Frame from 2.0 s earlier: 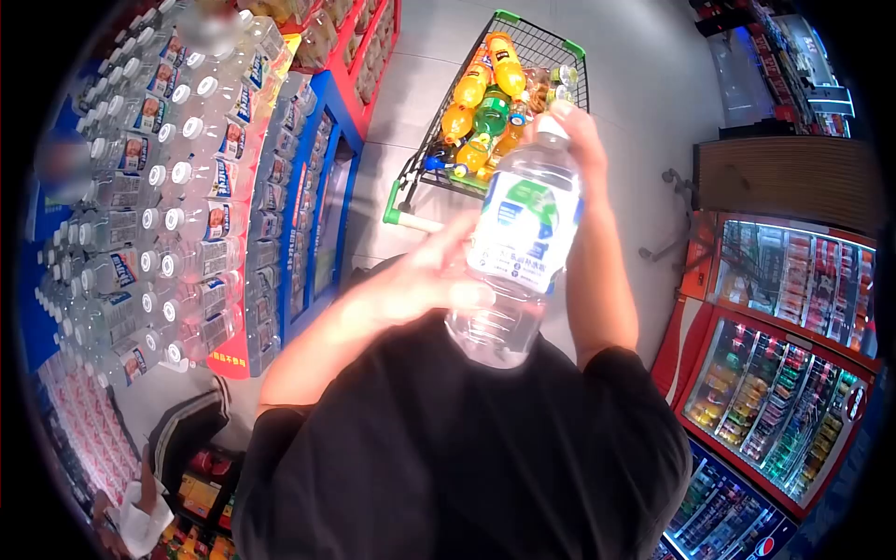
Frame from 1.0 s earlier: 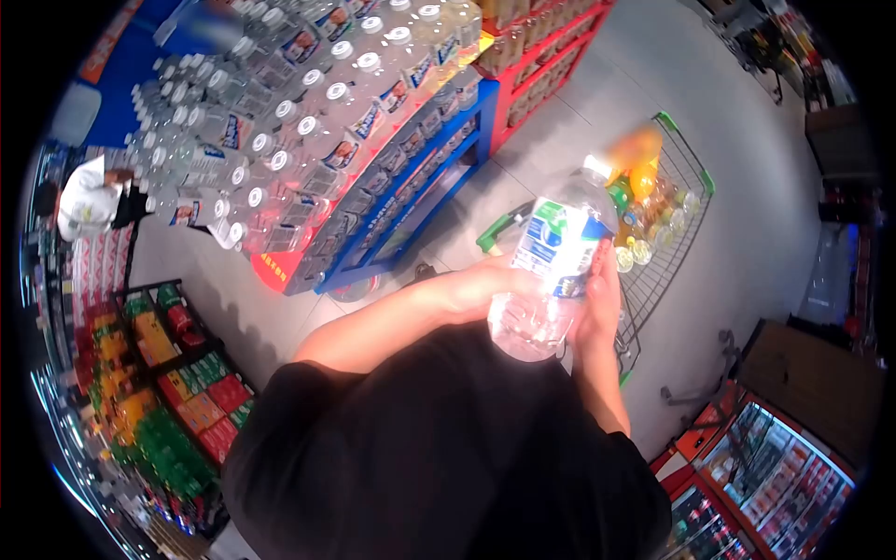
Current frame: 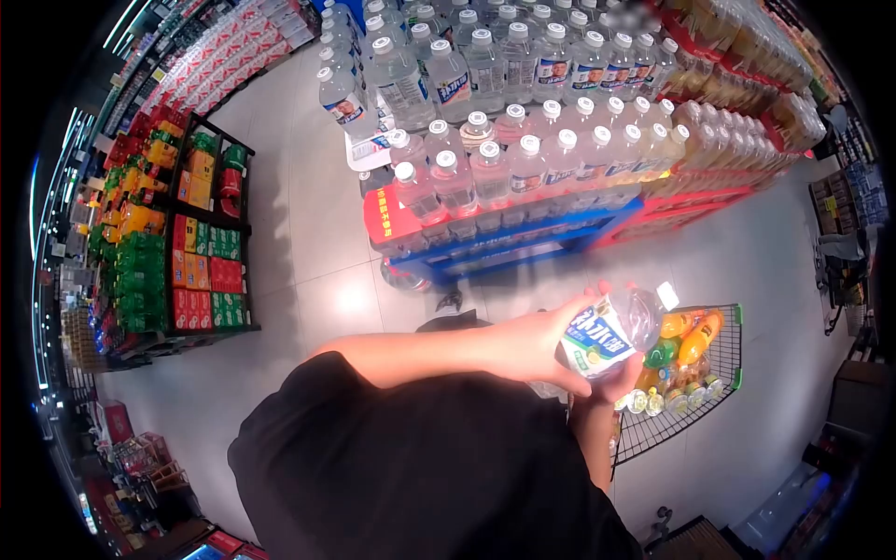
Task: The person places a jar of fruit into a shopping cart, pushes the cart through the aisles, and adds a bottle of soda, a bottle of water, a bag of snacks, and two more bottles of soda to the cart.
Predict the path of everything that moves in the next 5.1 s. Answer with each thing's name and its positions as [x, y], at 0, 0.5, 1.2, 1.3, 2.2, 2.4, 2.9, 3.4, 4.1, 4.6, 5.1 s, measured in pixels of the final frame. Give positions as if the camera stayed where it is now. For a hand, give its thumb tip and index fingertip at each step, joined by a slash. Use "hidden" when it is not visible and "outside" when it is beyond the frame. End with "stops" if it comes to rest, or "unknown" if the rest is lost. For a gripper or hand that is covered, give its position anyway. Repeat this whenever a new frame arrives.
clear water bottle with blue label: [610, 332] [397, 241] [331, 154] [331, 147] [343, 124] [346, 122] [345, 126] [345, 126] [345, 126] hidden hidden
amber drink bottle with clear cap: [613, 435] [613, 435] [613, 435] [613, 435] [613, 435] [613, 435] [613, 435] [613, 435] [613, 435] [647, 426] [700, 397]
left hand: [586, 386]/[598, 297] [413, 285]/[413, 216] [349, 177]/[341, 142] [345, 171]/[335, 136] [350, 149]/[331, 123] [353, 149]/[330, 122] [363, 151]/[341, 135] [346, 180]/[317, 155] [567, 342]/[577, 339] [612, 333]/[619, 333] [682, 300]/[691, 298]
right hand: [649, 350]/[630, 282] [374, 281]/[451, 203] [324, 186]/[352, 141] [327, 183]/[357, 138] [334, 165]/[373, 124] [340, 165]/[374, 123] [330, 238]/[350, 198] [476, 341]/[486, 317] [573, 490]/[589, 487] [609, 483]/[623, 476] [680, 449]/[689, 441]

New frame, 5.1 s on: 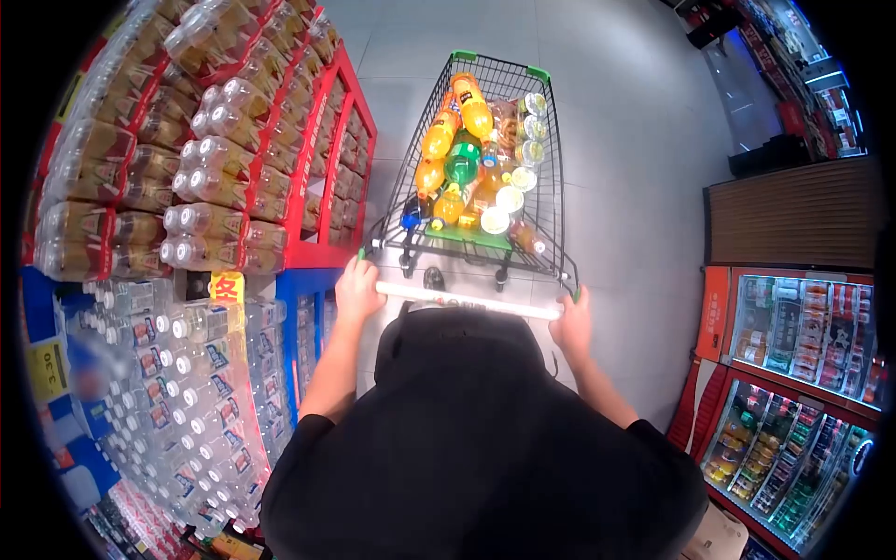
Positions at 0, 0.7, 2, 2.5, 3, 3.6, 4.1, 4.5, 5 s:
amber drink bottle with clear cap: [528, 238] [540, 120] [479, 27] outside outside outside outside outside outside
left hand: [375, 280]/[374, 270] [415, 140]/[413, 137] [420, 80]/[412, 79] [426, 42]/[415, 49] [409, 18]/[401, 20] [393, 14]/[381, 17] [385, 13]/[380, 18] [382, 16]/[378, 20] outside
right hand: [563, 314]/[561, 298] [585, 158]/[584, 152] [548, 37]/[544, 37] outside outside outside outside outside outside

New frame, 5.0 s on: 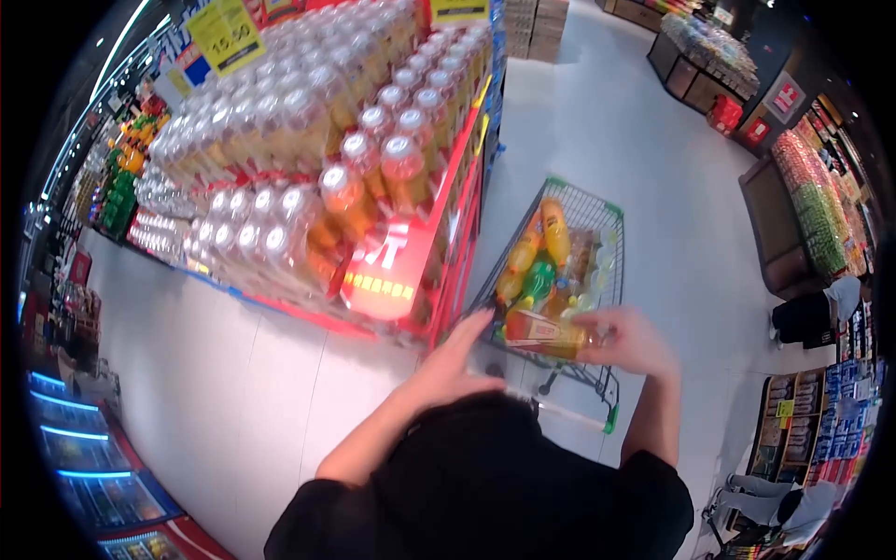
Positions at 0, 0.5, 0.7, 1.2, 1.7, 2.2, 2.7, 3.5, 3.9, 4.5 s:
wire shopping cart with green trim: [563, 280] [563, 280] [563, 280] [563, 280] [563, 280] [563, 280] [551, 290] [578, 232] [588, 200] [596, 167]
amber drink bottle with clear cap: [552, 335] [423, 319] [402, 325] [412, 291] [374, 233] [382, 223] [382, 223] [382, 223] [382, 223] hidden
left hand: [501, 379]/[490, 311] [425, 356]/[373, 323] [408, 362]/[356, 337] [407, 341]/[367, 306] [397, 402]/[391, 381] [404, 450]/[409, 423] [483, 366]/[480, 338] [543, 272]/[534, 259] [553, 204]/[545, 203] [570, 144]/[564, 146]
right hand: [583, 357]/[586, 321] [442, 325]/[445, 266] [415, 333]/[412, 280] [398, 327]/[413, 254] [367, 269]/[393, 211] [404, 267]/[429, 233] [569, 405]/[591, 390] [632, 321]/[631, 319] [643, 253]/[642, 255] [648, 187]/[646, 192]

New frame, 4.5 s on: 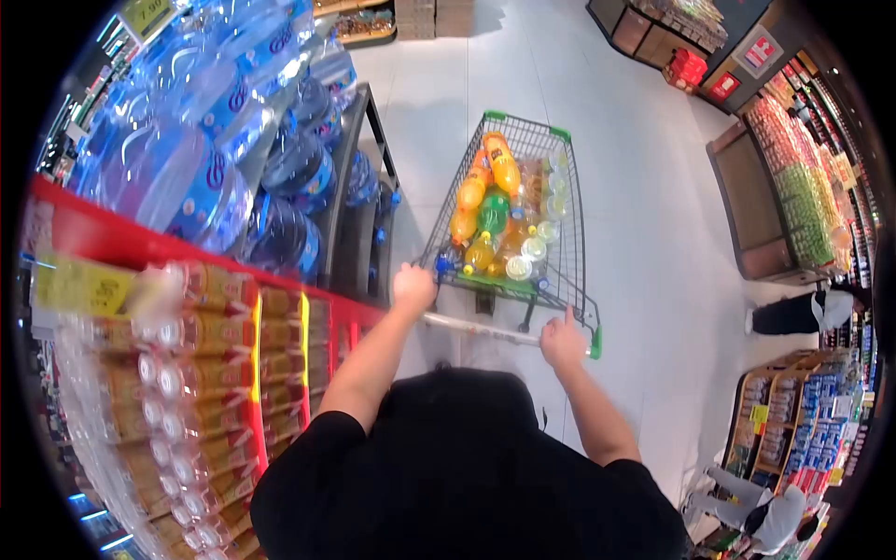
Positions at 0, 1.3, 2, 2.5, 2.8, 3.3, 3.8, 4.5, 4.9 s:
wire shopping cart with green trim: [511, 224] [483, 70] [452, 46] [434, 33] [409, 28] [372, 26] [354, 13] [328, 12] [318, 15]
left hand: [429, 281]/[424, 279] [422, 102]/[419, 104] [419, 88]/[417, 88] [434, 77]/[426, 79] [419, 73]/[418, 76] [388, 64]/[388, 67] [368, 45]/[368, 50] [359, 29]/[361, 35] [354, 22]/[355, 29]
right hand: [549, 325]/[550, 325] [485, 109]/[498, 115] [487, 74]/[490, 77] [489, 52]/[490, 54] [466, 32]/[466, 33] [424, 30]/[429, 33] [401, 8]/[404, 11] outside outside/[365, 0]

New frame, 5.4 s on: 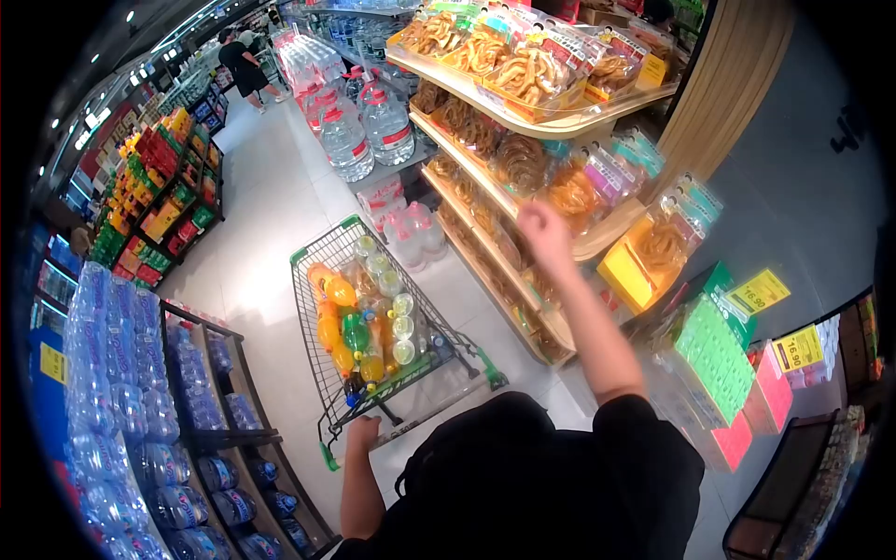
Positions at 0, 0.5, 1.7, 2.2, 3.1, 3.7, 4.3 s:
wire shopping cart with green trim: [374, 329] [381, 304] [311, 308] [311, 308] [311, 308] [357, 307] [357, 310]
clear bag of yellow snacks: [539, 73] [536, 69] [373, 261] [341, 322] [394, 309] [431, 301] [384, 319]
left hand: [381, 419]/[379, 420] [385, 395]/[378, 401] [363, 332]/[348, 293] [362, 374]/[358, 342] [415, 366]/[382, 322] [372, 410]/[372, 425] [360, 426]/[363, 442]
right hand: [522, 214]/[525, 201] [551, 68]/[561, 69] [414, 225]/[415, 213] [387, 330]/[378, 314] [437, 306]/[417, 303] [427, 299]/[423, 300] [480, 365]/[476, 351]

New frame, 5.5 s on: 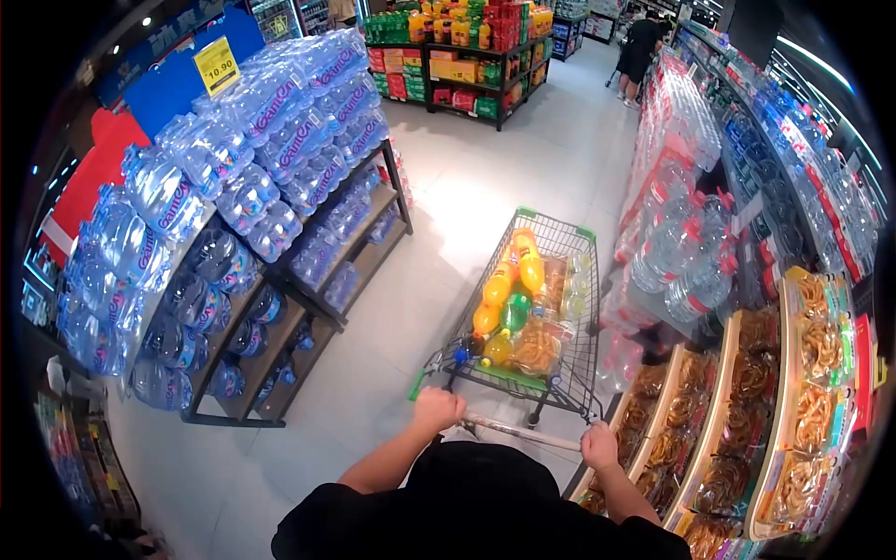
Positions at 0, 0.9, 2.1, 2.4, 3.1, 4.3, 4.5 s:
wire shopping cart with green trim: [529, 315] [533, 176] [507, 107] [507, 97] [499, 82] [446, 77] [443, 77]
clear bag of yellow snacks: [539, 346] [543, 204] [515, 127] [516, 114] [509, 96] [463, 83] [458, 80]
left hand: [458, 394]/[448, 401] [471, 214]/[464, 220] [463, 123]/[459, 129] [469, 113]/[465, 119] [473, 105]/[469, 110] [449, 86]/[449, 90] [432, 90]/[431, 95]
right hand: [584, 431]/[587, 434] [566, 252]/[568, 262] [513, 151]/[515, 164] [521, 137]/[523, 149] [529, 114]/[533, 121] [486, 92]/[488, 94] [487, 84]/[490, 87]

